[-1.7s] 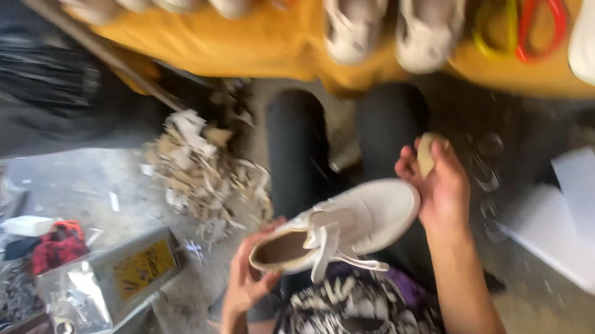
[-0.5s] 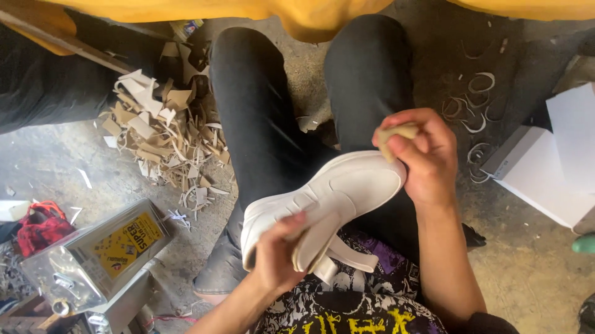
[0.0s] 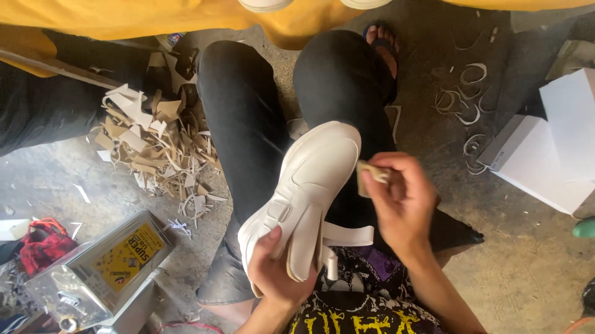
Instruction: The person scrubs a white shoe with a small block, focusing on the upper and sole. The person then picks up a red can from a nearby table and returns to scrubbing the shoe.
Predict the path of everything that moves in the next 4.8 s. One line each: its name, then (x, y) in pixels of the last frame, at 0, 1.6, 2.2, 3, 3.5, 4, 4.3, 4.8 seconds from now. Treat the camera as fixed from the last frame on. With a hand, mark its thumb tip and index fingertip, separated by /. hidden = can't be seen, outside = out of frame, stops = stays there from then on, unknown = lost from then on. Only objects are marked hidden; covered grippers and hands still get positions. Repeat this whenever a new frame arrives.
white strap shoe: (305, 199) (299, 182) (299, 181) (300, 185) (296, 179) (291, 184) (288, 187) (296, 188)
small tan rubber block: (371, 176) (354, 149) (350, 146) (344, 144) (344, 143) (328, 123) (335, 134) (342, 145)
left hand: (283, 238)/(300, 210) (289, 207)/(268, 189) (259, 193)/(282, 185) (278, 211)/(281, 190) (251, 198)/(283, 179) (254, 187)/(282, 184) (254, 188)/(284, 184) (259, 197)/(287, 182)
right hand: (363, 174)/(373, 163) (340, 150)/(344, 144) (331, 135)/(341, 138) (333, 136)/(336, 130) (331, 133)/(332, 124) (320, 118)/(319, 121) (325, 125)/(322, 129) (334, 145)/(331, 138)

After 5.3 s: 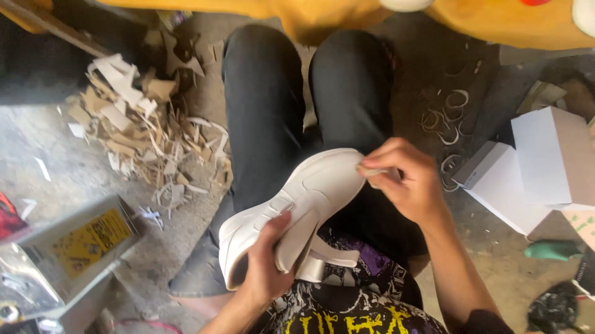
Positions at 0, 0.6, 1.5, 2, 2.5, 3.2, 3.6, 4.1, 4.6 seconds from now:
white strap shoe: (296, 206) (297, 208) (299, 205) (300, 204) (299, 203) (311, 195) (314, 189) (311, 182) (305, 191)
small tan rubber block: (374, 171) (346, 162) (372, 165) (378, 160) (373, 158) (350, 196) (351, 177) (351, 202) (325, 177)
left hand: (300, 233)/(290, 216) (295, 212)/(317, 216) (309, 219)/(327, 207) (301, 211)/(326, 212) (297, 211)/(323, 209) (283, 203)/(313, 198) (296, 195)/(313, 189) (273, 181)/(305, 176) (279, 196)/(308, 190)
right hand: (366, 177)/(370, 169) (349, 165)/(338, 160) (363, 168)/(359, 162) (369, 165)/(369, 156) (362, 160)/(359, 152) (347, 191)/(346, 186) (352, 172)/(338, 174) (350, 191)/(344, 190) (330, 178)/(319, 180)

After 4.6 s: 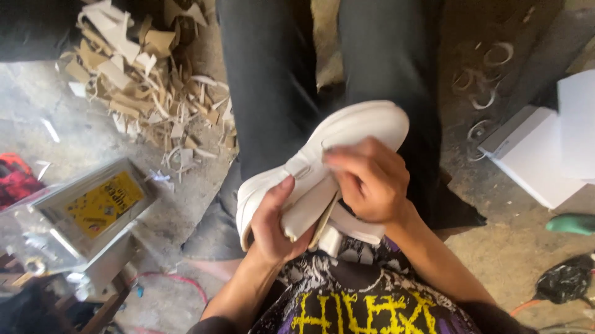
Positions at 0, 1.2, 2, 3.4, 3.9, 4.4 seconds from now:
white strap shoe: (311, 172) (314, 167) (324, 154) (326, 158) (319, 199) (307, 212)
small tan rubber block: (332, 160) (336, 167) (370, 181) (399, 113) (444, 177) (434, 175)
left hand: (283, 179)/(315, 170) (284, 188)/(324, 181) (259, 163)/(307, 150) (262, 179)/(298, 164) (259, 215)/(291, 202) (250, 215)/(276, 215)
right hand: (337, 160)/(326, 163) (341, 166)/(325, 167) (358, 182)/(369, 168) (391, 101)/(391, 99) (440, 174)/(445, 158) (420, 172)/(431, 162)

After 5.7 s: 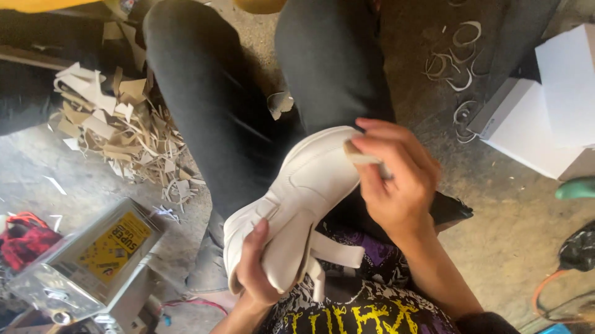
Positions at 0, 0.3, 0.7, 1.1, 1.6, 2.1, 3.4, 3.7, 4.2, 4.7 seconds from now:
white strap shoe: (296, 199) (286, 192) (285, 187) (283, 194) (290, 196) (287, 195) (285, 194) (289, 193) (294, 191) (314, 184)
small tan rubber block: (363, 155) (355, 151) (349, 136) (379, 169) (387, 161) (355, 150) (352, 148) (356, 147) (378, 138) (429, 154)
left hand: (257, 225)/(292, 219) (255, 207)/(302, 215) (251, 196)/(300, 193) (295, 227)/(241, 211) (287, 221)/(268, 207) (285, 224)/(278, 215) (264, 202)/(313, 203) (266, 201)/(314, 203) (282, 209)/(299, 200) (315, 217)/(268, 226)
right hand: (356, 151)/(357, 143) (344, 139)/(347, 138) (338, 133)/(341, 129) (369, 162)/(380, 154) (374, 160)/(380, 145) (336, 153)/(347, 149) (338, 147)/(342, 138) (339, 145)/(345, 138) (360, 133)/(369, 131) (422, 153)/(429, 138)

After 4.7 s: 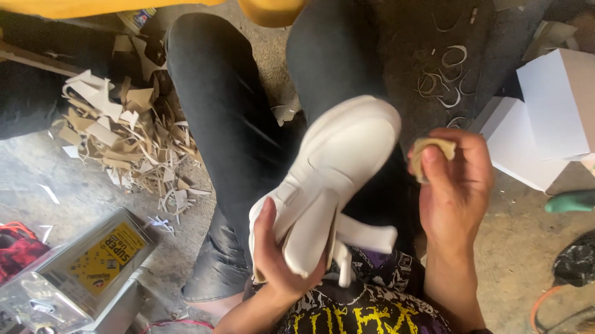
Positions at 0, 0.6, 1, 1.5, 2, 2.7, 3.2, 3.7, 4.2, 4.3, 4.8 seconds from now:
white strap shoe: (321, 181) (328, 173) (314, 188) (318, 189) (312, 189) (316, 198) (315, 183) (313, 172) (308, 170) stops
small tan rubber block: (432, 153) (401, 153) (416, 136) (391, 134) (380, 125) (381, 146) (389, 128) (376, 105) (386, 109) (391, 134) (368, 143)
left hand: (320, 215)/(276, 218) (327, 213)/(267, 201) (321, 235)/(258, 225) (321, 232)/(325, 231) (307, 226)/(350, 227) (326, 229)/(326, 231) (323, 233)/(291, 208) (310, 188)/(340, 200) (306, 192)/(326, 191) (309, 204)/(310, 185) (285, 180)/(320, 188)
right hand: (425, 152)/(432, 139) (388, 140)/(400, 144) (409, 130)/(413, 120) (371, 128)/(383, 121) (362, 118)/(374, 118) (369, 135)/(381, 137) (371, 127)/(382, 119) (369, 107)/(368, 96) (369, 106)/(374, 99) (382, 135)/(386, 124) (353, 127)/(365, 135)

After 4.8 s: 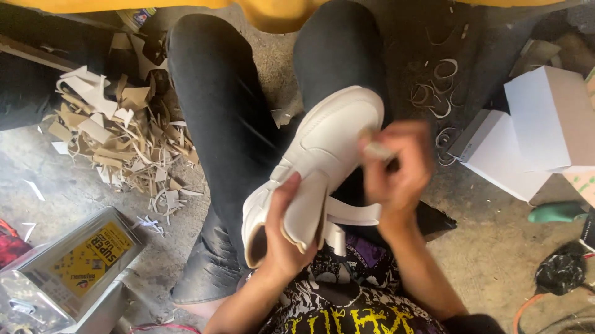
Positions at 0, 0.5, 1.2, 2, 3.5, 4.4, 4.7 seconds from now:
white strap shoe: (314, 169) (325, 161) (324, 187) (335, 200) (298, 211) (296, 218) (307, 208)
small tan rubber block: (376, 148) (377, 177) (475, 166) (415, 185) (452, 213) (336, 248) (338, 204)
left hand: (294, 179)/(325, 190) (282, 154)/(304, 162) (347, 240)/(349, 230) (356, 210)/(366, 206) (319, 263)/(318, 263) (294, 267)/(304, 231) (291, 241)/(302, 197)
right hand: (362, 132)/(373, 141) (361, 170)/(370, 171) (473, 171)/(478, 158) (407, 156)/(419, 162) (434, 213)/(447, 181) (338, 243)/(322, 241) (337, 216)/(330, 189)

